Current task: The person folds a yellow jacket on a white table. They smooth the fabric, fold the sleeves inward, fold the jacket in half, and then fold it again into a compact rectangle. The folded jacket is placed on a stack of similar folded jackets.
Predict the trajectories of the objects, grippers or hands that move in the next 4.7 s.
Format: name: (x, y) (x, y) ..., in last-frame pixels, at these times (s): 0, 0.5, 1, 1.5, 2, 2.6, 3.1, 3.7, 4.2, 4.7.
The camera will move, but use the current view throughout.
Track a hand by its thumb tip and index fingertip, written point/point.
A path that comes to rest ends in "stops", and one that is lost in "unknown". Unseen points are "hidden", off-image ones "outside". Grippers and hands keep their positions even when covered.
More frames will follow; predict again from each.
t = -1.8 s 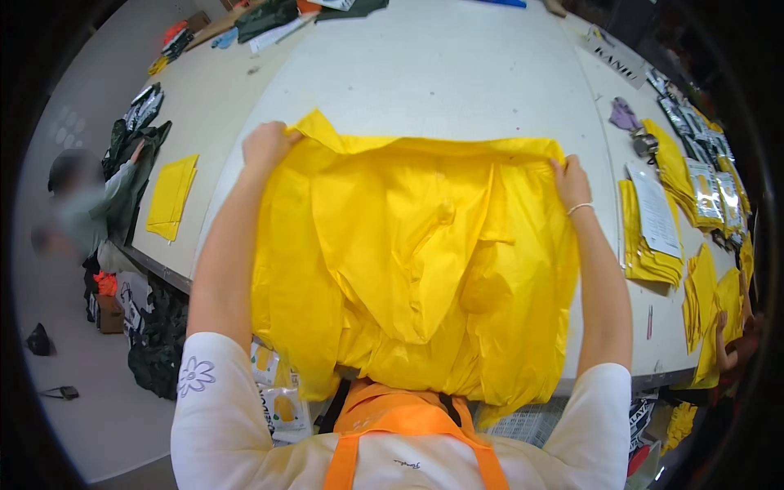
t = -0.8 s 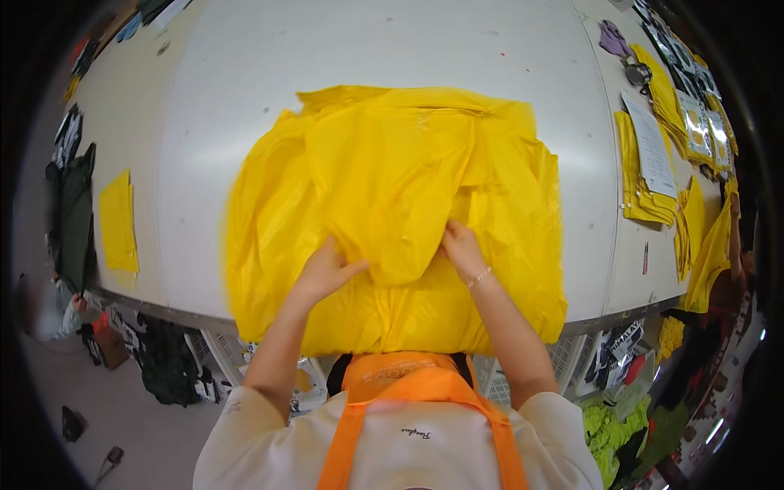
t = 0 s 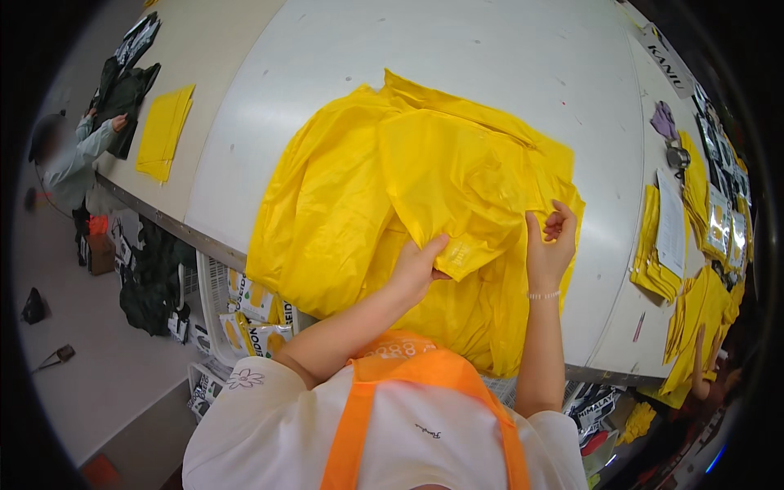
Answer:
yellow hooded rain jacket: (416, 223) (429, 212) (439, 214) (436, 208) (436, 215) (439, 216) (444, 213) (448, 220) (439, 214) (443, 213)
left hand: (444, 233)/(450, 228) (451, 234)/(460, 225) (386, 155)/(380, 148) (432, 246)/(427, 240) (459, 246)/(460, 229) (460, 225)/(455, 216) (414, 221)/(413, 194) (369, 157)/(371, 141) (355, 164)/(343, 153) (483, 190)/(482, 172)
right hand: (536, 214)/(550, 210) (444, 222)/(437, 225) (522, 229)/(527, 216) (527, 233)/(546, 216) (537, 228)/(542, 217) (551, 208)/(553, 201) (530, 215)/(543, 196) (433, 278)/(439, 256) (539, 222)/(558, 219) (457, 220)/(458, 196)

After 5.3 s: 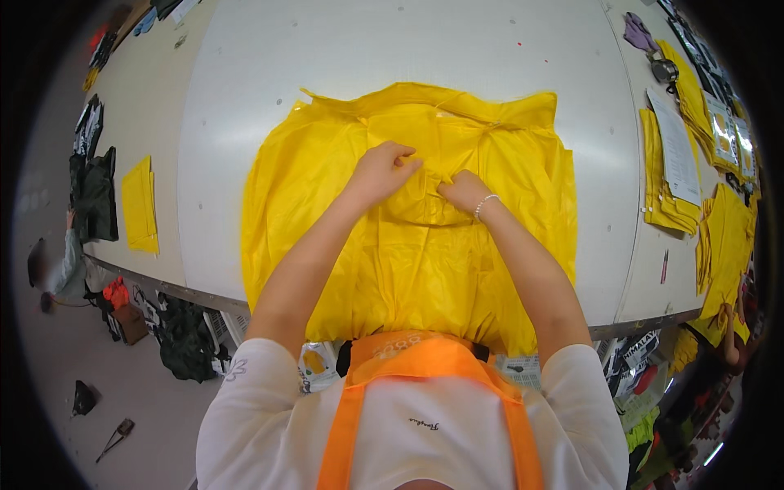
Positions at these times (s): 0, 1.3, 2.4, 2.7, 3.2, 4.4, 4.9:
yellow hooded rain jacket: (410, 220) (412, 221) (427, 221) (442, 222) (437, 216) (453, 203) (458, 209)
left hand: (417, 164)/(409, 154) (419, 175)/(417, 161) (409, 146)/(408, 132) (406, 120)/(401, 107) (384, 91)/(385, 86) (485, 113)/(479, 108) (479, 105)/(470, 108)
right hand: (436, 185)/(450, 192) (430, 162)/(435, 156) (428, 136)/(427, 136) (428, 142)/(431, 135) (421, 139)/(426, 130) (496, 115)/(493, 112) (485, 110)/(484, 106)

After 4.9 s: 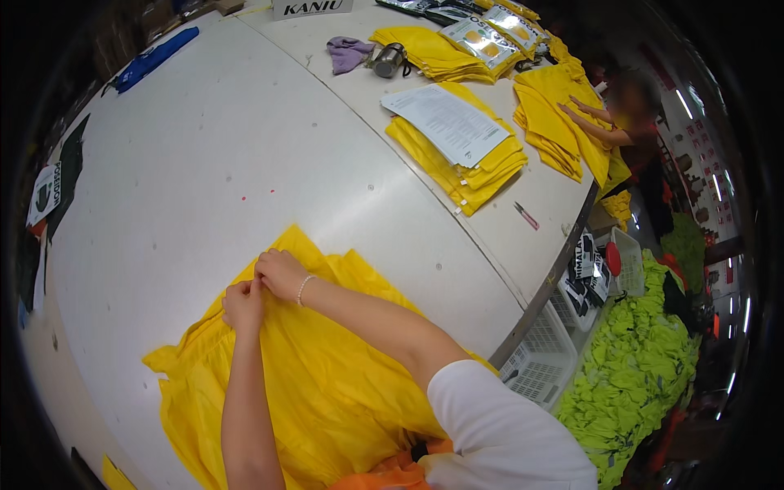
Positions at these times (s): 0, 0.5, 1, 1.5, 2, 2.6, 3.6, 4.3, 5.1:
yellow hooded rain jacket: (312, 374) (309, 373) (310, 366) (328, 359) (324, 361) (321, 363) (297, 380) (295, 397) (260, 432)
small pink thread snips: (526, 216) (526, 216) (526, 216) (526, 216) (526, 216) (528, 215) (303, 279) (316, 244) (141, 351)
left hand: (256, 282)/(254, 287) (209, 318)/(208, 322) (186, 352)/(168, 342) (299, 304)/(283, 276) unknown
right hand: (263, 280)/(260, 278) (264, 276)/(264, 274) (380, 210)/(389, 186) (428, 218)/(438, 196) (424, 213)/(439, 191) (517, 208)/(523, 195) (308, 284)/(311, 274) (329, 242)/(327, 235) (152, 354)/(162, 350)

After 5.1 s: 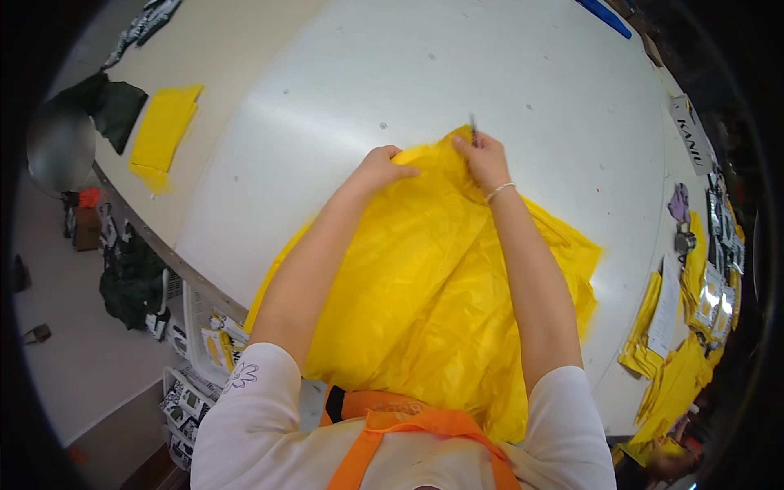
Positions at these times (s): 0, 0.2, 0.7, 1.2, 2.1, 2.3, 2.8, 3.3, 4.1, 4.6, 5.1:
yellow hooded rain jacket: (423, 288) (425, 285) (420, 291) (420, 292) (426, 293) (427, 301) (424, 310) stops
small pink thread snips: (474, 132) (506, 125) (459, 154) (488, 145) (506, 157) (502, 182) (497, 188) (506, 164) (486, 174) (490, 196) (485, 190)
left hand: (421, 170)/(411, 164) (440, 156)/(442, 157) (432, 149)/(441, 156) (433, 149)/(444, 156) (459, 165)/(456, 161) (463, 174)/(463, 166) (466, 183)/(467, 179) (459, 179)/(464, 172) (462, 183)/(468, 180) (459, 178)/(467, 175) (459, 181)/(466, 181)
right hand: (454, 139)/(463, 150) (484, 128)/(491, 140) (465, 163)/(474, 152) (480, 161)/(485, 151) (503, 166)/(511, 158) (498, 181)/(508, 180) (498, 181)/(512, 190) (476, 178)/(486, 163) (485, 177)/(489, 167) (484, 195)/(493, 191) (473, 191)/(488, 186)

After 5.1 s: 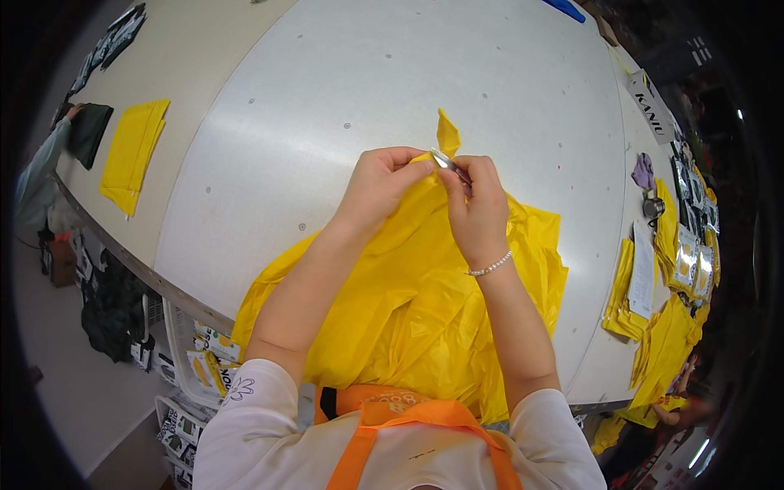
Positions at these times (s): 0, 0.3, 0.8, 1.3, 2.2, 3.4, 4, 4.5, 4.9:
yellow hooded rain jacket: (410, 292) (417, 288) (418, 287) (464, 279) (454, 292) outside (479, 468) (442, 285) (383, 241)
small pink thread snips: (452, 168) (451, 167) (450, 168) (569, 269) (599, 334) stops
left hand: (427, 164)/(433, 165) (425, 161)/(432, 160) (425, 160)/(431, 158) (418, 177)/(419, 150) (517, 285)/(499, 270) outside unknown
right hand: (441, 173)/(454, 167) (439, 172)/(451, 168) (440, 170)/(449, 169) (555, 269)/(559, 264) (510, 318)/(516, 303) outside unknown

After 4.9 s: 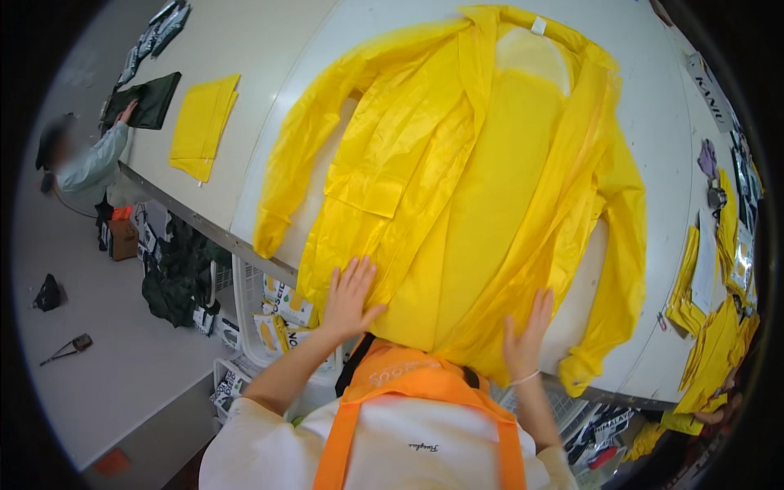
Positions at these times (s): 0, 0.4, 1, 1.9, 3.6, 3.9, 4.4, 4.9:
yellow hooded rain jacket: (472, 202) (467, 177) (480, 189) (492, 218) (496, 246) (497, 246) (496, 253) (497, 239)
left hand: (382, 305)/(373, 267) (411, 233)/(405, 203) (410, 217)/(410, 194) (413, 260)/(414, 256) (479, 297)/(478, 298) (478, 296)/(479, 300) (473, 300)/(472, 300) (458, 311)/(459, 310)
right hand: (509, 317)/(538, 288) (534, 287)/(558, 269) (405, 231)/(419, 238) (508, 299)/(523, 300) (474, 315)/(475, 318) (479, 316)/(475, 315) (479, 317)/(478, 320) (471, 320)/(474, 318)

